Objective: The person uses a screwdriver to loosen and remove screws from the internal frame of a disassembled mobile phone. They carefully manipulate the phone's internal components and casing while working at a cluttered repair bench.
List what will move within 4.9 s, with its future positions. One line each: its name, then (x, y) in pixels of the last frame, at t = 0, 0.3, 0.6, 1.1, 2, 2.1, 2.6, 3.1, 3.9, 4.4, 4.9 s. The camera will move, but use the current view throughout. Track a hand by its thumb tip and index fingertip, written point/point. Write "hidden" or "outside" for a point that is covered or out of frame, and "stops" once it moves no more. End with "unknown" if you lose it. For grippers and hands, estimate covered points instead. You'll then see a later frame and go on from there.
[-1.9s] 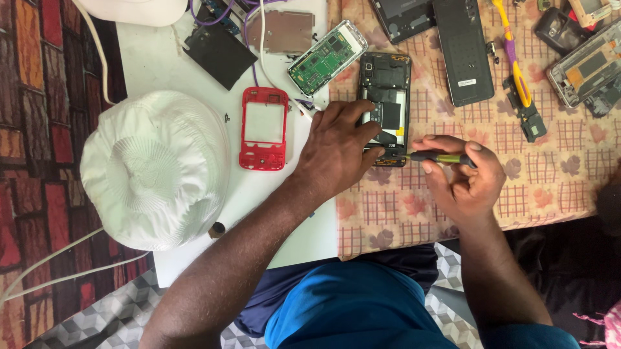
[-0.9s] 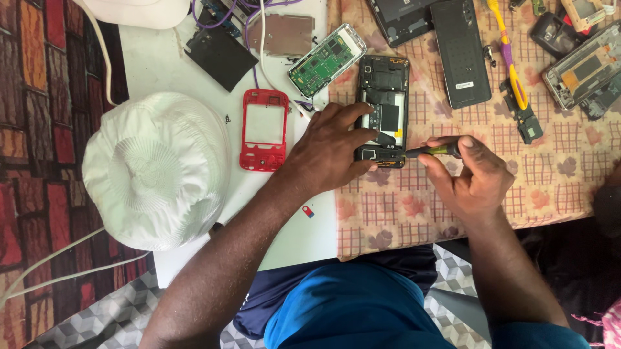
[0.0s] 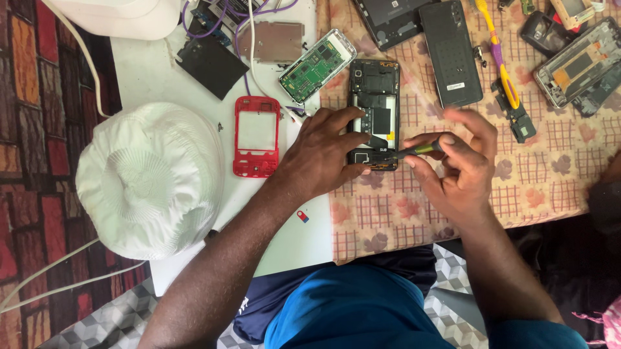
right hand: (410, 160)/(435, 134) (408, 160)/(440, 133) (412, 163)/(442, 134) (410, 157)/(431, 133) (411, 163)/(439, 133) (411, 159)/(443, 130) (411, 163)/(444, 142) (411, 163)/(438, 143) (409, 159)/(448, 139) (413, 159)/(440, 132) (408, 162)/(433, 135)

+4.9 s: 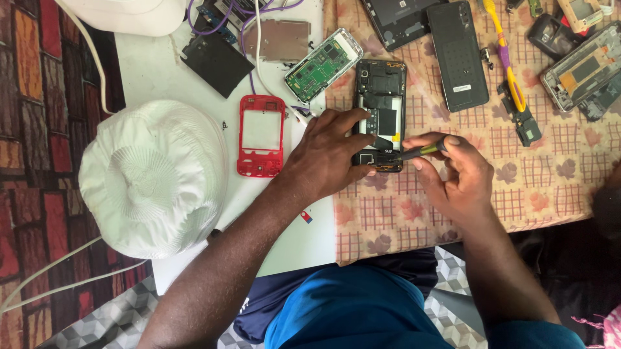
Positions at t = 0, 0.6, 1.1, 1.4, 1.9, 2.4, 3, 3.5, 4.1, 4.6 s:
black and green precision screwdriver: (422, 151) (427, 153) (424, 150) (425, 151) (425, 153) (559, 127) (560, 81) (543, 57) (532, 54) (541, 61)
right hand: (416, 164)/(443, 137) (418, 164)/(455, 143) (420, 162)/(448, 131) (424, 163)/(429, 147) (420, 164)/(454, 138) (546, 137)/outside (547, 91)/(610, 78) (531, 67)/(585, 48) (524, 61)/(580, 40) (530, 68)/(590, 44)

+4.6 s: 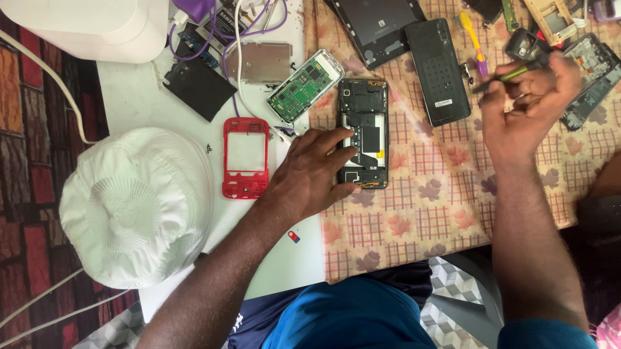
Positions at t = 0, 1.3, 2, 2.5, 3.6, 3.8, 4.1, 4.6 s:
black and green precision screwdriver: (509, 75) (452, 92) (371, 180) (358, 183) (384, 161) (392, 155) (392, 153) (377, 179)
left hand: (352, 192)/(352, 150) (346, 196)/(348, 149) (333, 185)/(348, 134) (326, 161)/(338, 123) (335, 167)/(341, 154) (342, 182)/(344, 174) (330, 182)/(338, 180) (352, 170)/(349, 163)
right hand: (502, 81)/(552, 57) (453, 95)/(455, 85) (373, 181)/(369, 171) (365, 190)/(358, 170) (374, 166)/(365, 156) (373, 162)/(370, 151) (375, 161)/(371, 148) (361, 166)/(358, 166)

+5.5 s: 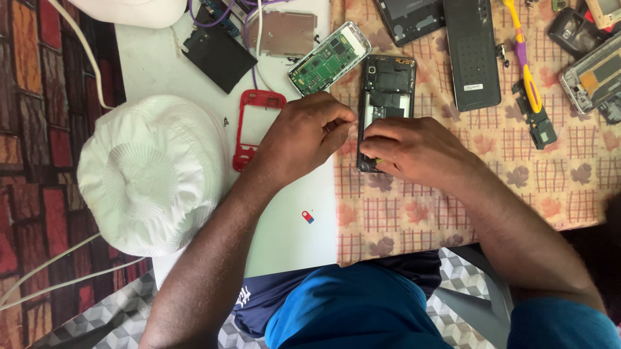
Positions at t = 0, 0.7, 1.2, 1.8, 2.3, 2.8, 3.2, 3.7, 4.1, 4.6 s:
black and green precision screwdriver: hidden (390, 150) (386, 157) (395, 159) (378, 156) (365, 153) (354, 153) stops
left hand: (351, 129)/(347, 120) (366, 146)/(363, 139) (358, 148)/(356, 141) (368, 146)/(362, 142) (356, 124)/(353, 122) (359, 124)/(353, 126) (353, 123)/(352, 122) stops
right hand: (377, 164)/(367, 150) (376, 156)/(379, 137) (371, 152)/(377, 141) (372, 151)/(380, 141) (376, 165)/(372, 151) (374, 159)/(355, 148) (375, 150)/(364, 148) (370, 152)/(361, 145) (368, 150)/(361, 146) (366, 156)/(356, 146)

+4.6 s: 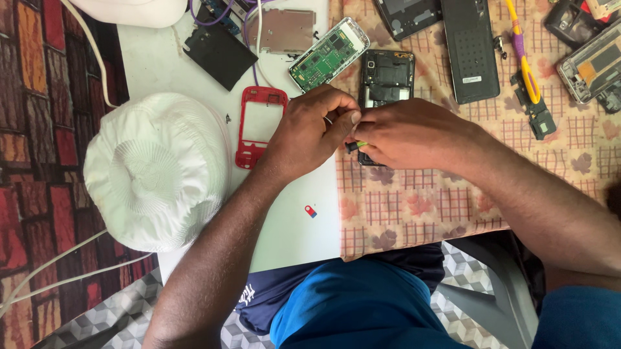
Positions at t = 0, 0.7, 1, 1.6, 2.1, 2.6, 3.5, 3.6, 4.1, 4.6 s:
black and green precision screwdriver: (357, 145) (426, 112) (425, 108) (420, 109) stops
thin metal pry tool: (329, 120) (372, 142) (376, 142) (379, 140) (374, 142) (376, 140) (378, 139) (378, 139) (375, 144) (377, 144)
left hand: (356, 115)/(352, 114) (355, 149)/(354, 150) (350, 149)/(359, 145) (353, 154)/(357, 151) (355, 145)/(356, 142) (352, 147)/(354, 145) (355, 146)/(357, 139) (357, 146)/(362, 136) (355, 149)/(360, 147) (350, 151)/(358, 148)
right hand: (368, 150)/(357, 140) (415, 123)/(422, 116) (412, 120)/(418, 112) (411, 122)/(413, 111) (413, 122)/(411, 110) stops

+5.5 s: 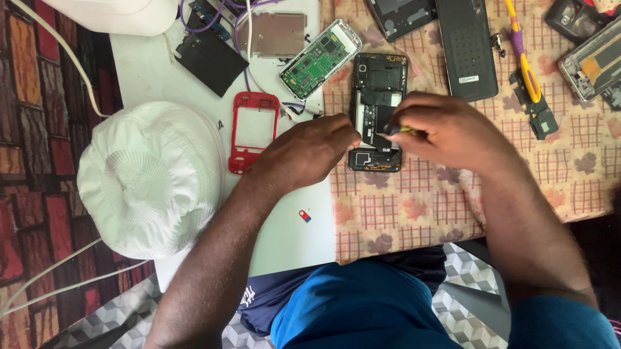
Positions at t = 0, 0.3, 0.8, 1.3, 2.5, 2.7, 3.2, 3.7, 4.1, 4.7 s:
black and green precision screwdriver: (401, 129) (401, 129) (397, 137) (382, 153) (371, 153) (354, 152) (333, 155) (334, 155) (347, 143) (365, 132)
left hand: (345, 151)/(357, 139) (337, 149)/(345, 142) (335, 159)/(329, 163) (358, 152)/(355, 143) (346, 130)/(346, 121) (345, 123)/(343, 114) (330, 100)/(330, 87) (326, 100)/(324, 84) (338, 135)/(332, 122) (339, 141)/(337, 129)
right hand: (392, 139)/(399, 130) (391, 141)/(399, 130) (389, 147)/(397, 137) (372, 151)/(371, 145) (371, 158)/(370, 149) (363, 155)/(349, 148) (364, 145)/(364, 151) (363, 145)/(356, 145) (357, 151)/(361, 141) (364, 148)/(373, 137)

